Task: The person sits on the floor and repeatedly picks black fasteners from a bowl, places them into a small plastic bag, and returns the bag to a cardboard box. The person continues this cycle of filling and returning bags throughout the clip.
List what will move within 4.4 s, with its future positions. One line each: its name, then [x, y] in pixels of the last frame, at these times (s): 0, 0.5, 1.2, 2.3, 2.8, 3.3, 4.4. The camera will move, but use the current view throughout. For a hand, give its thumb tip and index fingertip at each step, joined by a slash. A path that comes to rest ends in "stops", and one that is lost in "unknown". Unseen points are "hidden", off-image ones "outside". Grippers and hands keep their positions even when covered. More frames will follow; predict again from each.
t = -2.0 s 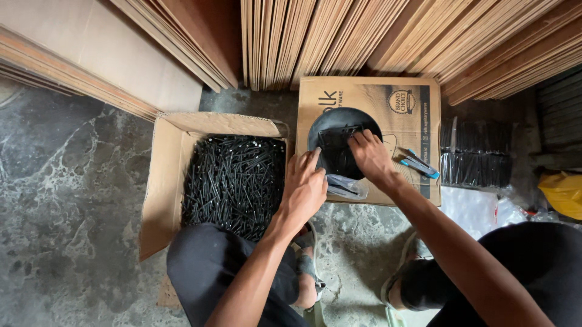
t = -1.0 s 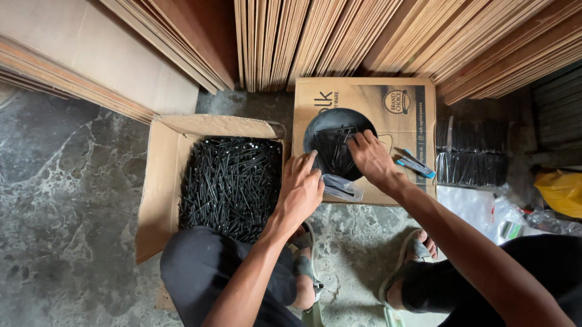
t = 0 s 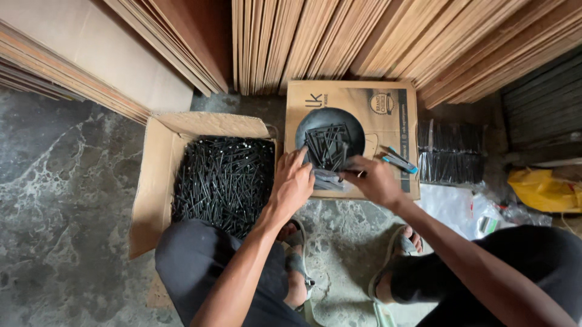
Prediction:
left hand: [312, 173]/[309, 170] [309, 176]/[310, 169] [311, 181]/[310, 173] [310, 188]/[308, 187] [308, 184]/[308, 186] stops
right hand: [340, 177]/[341, 170] [340, 188]/[332, 180] [340, 187]/[334, 186] [352, 167]/[352, 169] [342, 165]/[337, 164] [329, 159]/[328, 152] [329, 184]/[325, 178]

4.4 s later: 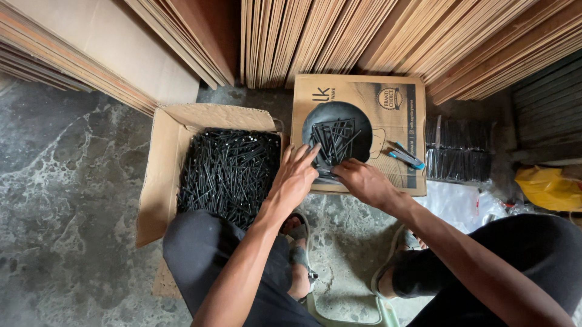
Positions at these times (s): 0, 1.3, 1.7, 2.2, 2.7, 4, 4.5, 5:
right hand: [335, 178]/[332, 172] [325, 158]/[331, 157] [326, 155]/[334, 154] [333, 158]/[339, 156] [365, 178]/[364, 177] [348, 185]/[351, 179] [353, 160]/[357, 162] [349, 156]/[344, 155]

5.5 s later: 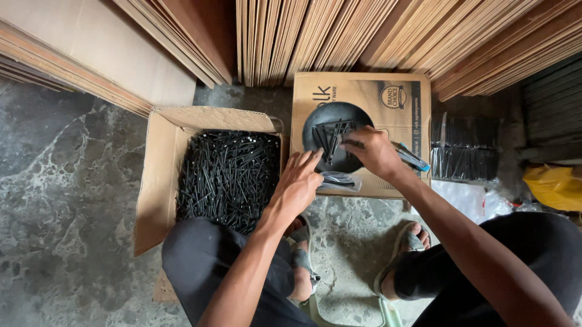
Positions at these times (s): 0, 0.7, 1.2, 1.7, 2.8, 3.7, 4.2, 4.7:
right hand: [343, 144]/[340, 138] [348, 185]/[347, 185] [339, 185]/[342, 186] [344, 184]/[347, 187] [354, 189]/[363, 188] [346, 159]/[338, 158] [344, 146]/[345, 139] [353, 154]/[353, 148]

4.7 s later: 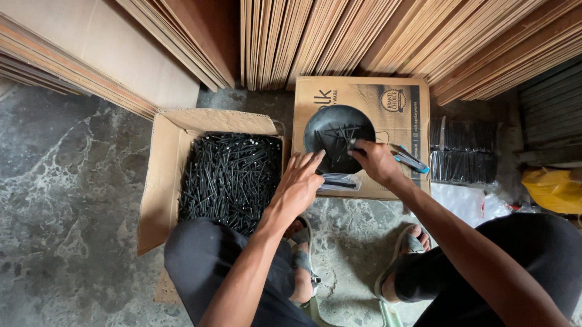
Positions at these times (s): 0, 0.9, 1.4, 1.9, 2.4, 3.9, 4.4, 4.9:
right hand: [353, 155]/[353, 149] [344, 187]/[343, 185] [350, 195]/[349, 191] [353, 182]/[352, 183] [352, 158]/[344, 153] [336, 184]/[334, 183] [349, 180]/[349, 169] [354, 182]/[357, 184]

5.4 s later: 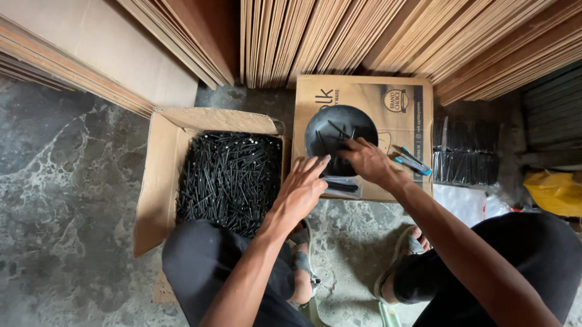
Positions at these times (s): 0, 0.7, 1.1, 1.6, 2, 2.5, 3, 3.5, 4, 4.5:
right hand: [347, 158]/[339, 155] [339, 161]/[347, 144] [352, 145]/[355, 135] [357, 146]/[354, 144] [357, 150]/[355, 149] [354, 166]/[352, 157] [346, 191]/[343, 182] [348, 190]/[346, 184] [353, 186]/[348, 184] [368, 153]/[368, 152]

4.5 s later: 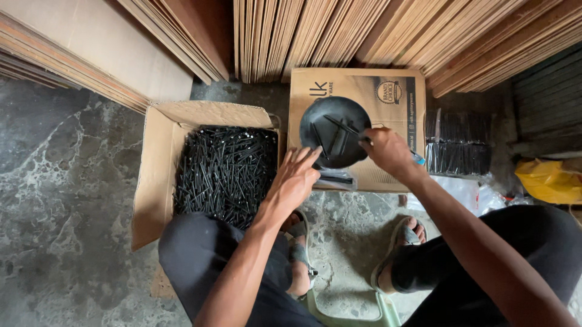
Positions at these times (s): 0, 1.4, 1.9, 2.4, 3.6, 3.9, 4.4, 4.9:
small bunch of black nails: [343, 126] [339, 162] [331, 170] [336, 174] hidden hidden hidden hidden
small bunch of black nails: [341, 141] [341, 141] [341, 141] [341, 141] [341, 141] [341, 141] [346, 132] [335, 130]
right hand: [362, 145]/[362, 143] [355, 176]/[351, 169] [343, 181]/[341, 175] [342, 181]/[343, 176] [355, 158]/[353, 156] [341, 158]/[347, 152] [335, 154]/[348, 152] [335, 145]/[345, 143]

